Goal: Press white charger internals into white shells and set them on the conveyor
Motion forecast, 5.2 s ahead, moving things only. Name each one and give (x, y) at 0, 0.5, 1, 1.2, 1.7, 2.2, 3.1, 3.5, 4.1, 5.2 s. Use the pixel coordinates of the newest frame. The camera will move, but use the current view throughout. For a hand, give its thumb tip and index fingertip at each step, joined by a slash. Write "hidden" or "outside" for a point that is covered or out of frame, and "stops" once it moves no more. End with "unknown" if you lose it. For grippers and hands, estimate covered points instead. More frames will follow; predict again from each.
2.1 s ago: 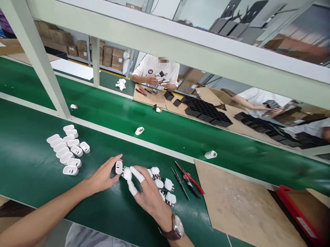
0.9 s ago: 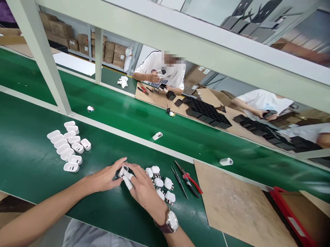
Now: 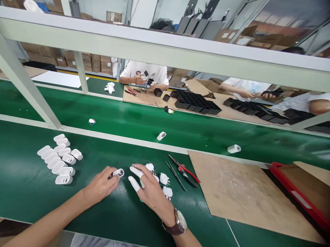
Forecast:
white charger shell: (118, 174) (129, 172) (92, 118) (130, 136) stops
white charger shell: (77, 154) (77, 154) (77, 154) (77, 154) (89, 156) (108, 168) (108, 171) (104, 176) (107, 177) (107, 177)
charger internals with white cap: (92, 121) (92, 121) (92, 121) (92, 121) (110, 144) (120, 171) (92, 172) (97, 170) (83, 171) hidden
left hand: (117, 178)/(119, 181) (122, 169)/(120, 171) (93, 120)/(91, 124) (91, 131)/(89, 128) (89, 158)/(94, 148) (110, 176)/(111, 155) (111, 178)/(111, 159) (110, 186)/(113, 171) (114, 183)/(115, 170) (112, 182)/(115, 174)
right hand: (133, 178)/(130, 167) (127, 182)/(128, 164) (136, 161)/(134, 150) (123, 142)/(123, 132) (113, 149)/(108, 141) (122, 177)/(122, 167) (120, 179)/(115, 164) (121, 179)/(119, 164) (117, 182)/(110, 167) (108, 185)/(107, 179)

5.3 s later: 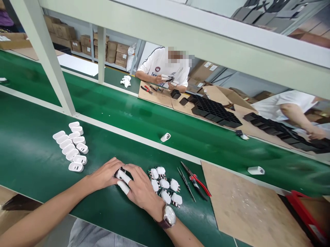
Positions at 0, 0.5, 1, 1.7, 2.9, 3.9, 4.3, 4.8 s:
white charger shell: (120, 173) (116, 173) (122, 175) (161, 195) (154, 130) stops
white charger shell: (76, 167) (76, 167) (76, 167) (76, 167) (76, 167) (118, 164) (118, 162) (120, 164)
charger internals with white cap: (175, 185) (175, 185) (175, 185) (175, 185) (159, 176) (130, 179) (133, 171) (129, 171)
left hand: (123, 177)/(126, 171) (123, 178)/(125, 171) (124, 179)/(123, 168) (129, 167)/(129, 170) (94, 159)/(86, 154) (119, 176)/(124, 154) (119, 171)/(126, 157) (121, 167)/(128, 154)
right hand: (121, 180)/(119, 172) (125, 182)/(120, 179) (136, 176)/(133, 163) (131, 183)/(136, 166) (162, 180)/(158, 169) (136, 183)/(130, 174) (140, 176)/(136, 164) (136, 177)/(132, 166)

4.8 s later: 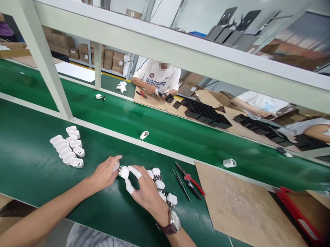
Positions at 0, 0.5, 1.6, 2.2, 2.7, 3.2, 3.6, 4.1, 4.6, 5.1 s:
white charger shell: (116, 167) (120, 172) (122, 171) (126, 174) (135, 175) (150, 125) (156, 134) stops
white charger shell: (77, 163) (77, 163) (77, 163) (77, 163) (77, 163) (77, 163) (77, 163) (89, 165) (101, 167) (113, 162)
charger internals with white cap: (55, 103) (55, 103) (55, 103) (55, 103) (55, 103) (55, 103) (113, 122) (133, 169) (130, 168) (130, 166)
left hand: (117, 169)/(123, 157) (120, 179)/(126, 166) (120, 179)/(126, 170) (121, 182)/(123, 173) (119, 174)/(117, 178) (124, 126)/(124, 126) (111, 125)/(112, 122) (97, 160)/(92, 154) (107, 167)/(105, 170) (116, 178)/(117, 157)
right hand: (130, 178)/(127, 167) (134, 180)/(130, 169) (126, 182)/(122, 177) (131, 176)/(130, 163) (144, 182)/(141, 172) (173, 193)/(170, 183) (186, 189)/(185, 178) (126, 175)/(129, 170) (129, 175)/(123, 165) (128, 173)/(126, 161)

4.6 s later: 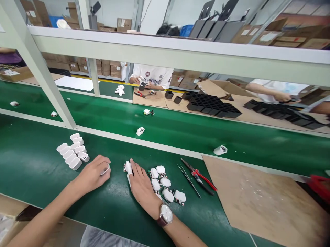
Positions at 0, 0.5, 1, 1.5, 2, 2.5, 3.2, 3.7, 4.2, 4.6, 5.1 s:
white charger shell: (105, 169) (117, 164) (117, 168) (117, 168) (121, 169) (119, 170) (118, 170) (121, 166) (152, 173) (136, 130) (149, 135)
charger internals with white cap: (128, 167) (126, 164) (114, 161) (114, 164) hidden hidden hidden hidden hidden hidden hidden
charger internals with white cap: (54, 114) (54, 114) (54, 114) (54, 114) (54, 114) (54, 114) (54, 114) (54, 114) (54, 114) (54, 114) (132, 144)
left hand: (109, 169)/(108, 172) (120, 179)/(119, 159) (120, 174)/(124, 157) (120, 174)/(125, 158) (122, 177)/(125, 159) (122, 178)/(125, 160) (122, 177)/(125, 159) (124, 172)/(123, 175) (135, 165)/(133, 170) (127, 133)/(126, 128) (128, 147)/(130, 141)
right hand: (133, 176)/(126, 167) (132, 173)/(129, 162) (128, 174)/(124, 162) (129, 175)/(123, 168) (124, 177)/(123, 173) (126, 179)/(119, 173) (125, 178)/(120, 170) (140, 180)/(137, 169) (143, 181)/(144, 164) (196, 199)/(191, 183) (182, 190)/(180, 174)

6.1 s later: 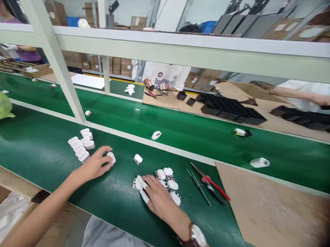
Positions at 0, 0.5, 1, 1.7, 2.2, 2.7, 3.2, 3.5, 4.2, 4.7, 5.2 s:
white charger shell: (111, 158) (127, 169) (124, 169) (125, 166) (136, 164) (148, 124) (166, 131) stops
white charger shell: (84, 157) (84, 157) (84, 157) (84, 157) (84, 157) (84, 157) (84, 157) (84, 157) (94, 162) (124, 169) (118, 172)
charger internals with white cap: (138, 183) (138, 175) (133, 173) hidden hidden hidden hidden hidden hidden hidden hidden
charger internals with white cap: hidden hidden hidden hidden hidden hidden hidden (141, 176) (135, 179) (140, 175) (133, 172)
charger internals with white cap: (88, 113) (88, 113) (88, 113) (88, 113) (88, 113) (88, 113) (135, 133) (128, 154) stops
left hand: (111, 162)/(111, 164) (127, 176)/(131, 164) (126, 176)/(132, 159) (126, 175)/(131, 164) (128, 171)/(130, 174) (140, 132)/(142, 125) (132, 136)/(134, 133) (124, 155)/(126, 142) (96, 165)/(93, 166) (124, 179)/(129, 160) (122, 183)/(128, 170)
right hand: (146, 189)/(139, 184) (143, 181)/(140, 171) (141, 180)/(138, 180) (133, 179)/(129, 169) (158, 176)/(156, 167) (183, 183)/(171, 171) (180, 171)/(175, 167) (142, 181)/(141, 179) (141, 186)/(138, 183) (144, 181)/(140, 169) (139, 177)/(135, 167)

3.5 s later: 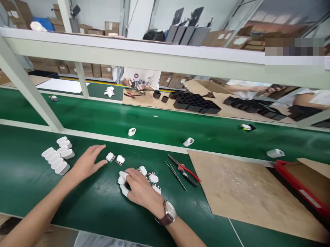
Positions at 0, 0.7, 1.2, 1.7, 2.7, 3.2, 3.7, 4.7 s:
white charger shell: (62, 168) (70, 173) (104, 174) (97, 178) (98, 178) (97, 175) (99, 171) (102, 129)
charger internals with white cap: (123, 178) (119, 182) (120, 178) (113, 176) (108, 179) hidden hidden hidden
charger internals with white cap: (120, 160) (120, 160) (120, 160) (120, 160) (120, 160) (120, 160) (120, 160) (126, 164)
left hand: (104, 160)/(106, 146) (74, 176)/(72, 178) (107, 185)/(110, 165) (105, 189)/(110, 174) (112, 185)/(111, 174) (109, 185)/(111, 173) (107, 179)/(107, 181) (79, 136)/(78, 134)
right hand: (125, 183)/(124, 181) (125, 188)/(122, 186) (125, 182)/(119, 171) (120, 180)/(115, 170) (115, 186)/(109, 185) (113, 184)/(108, 178) (128, 174)/(125, 165) (129, 171)/(124, 162)

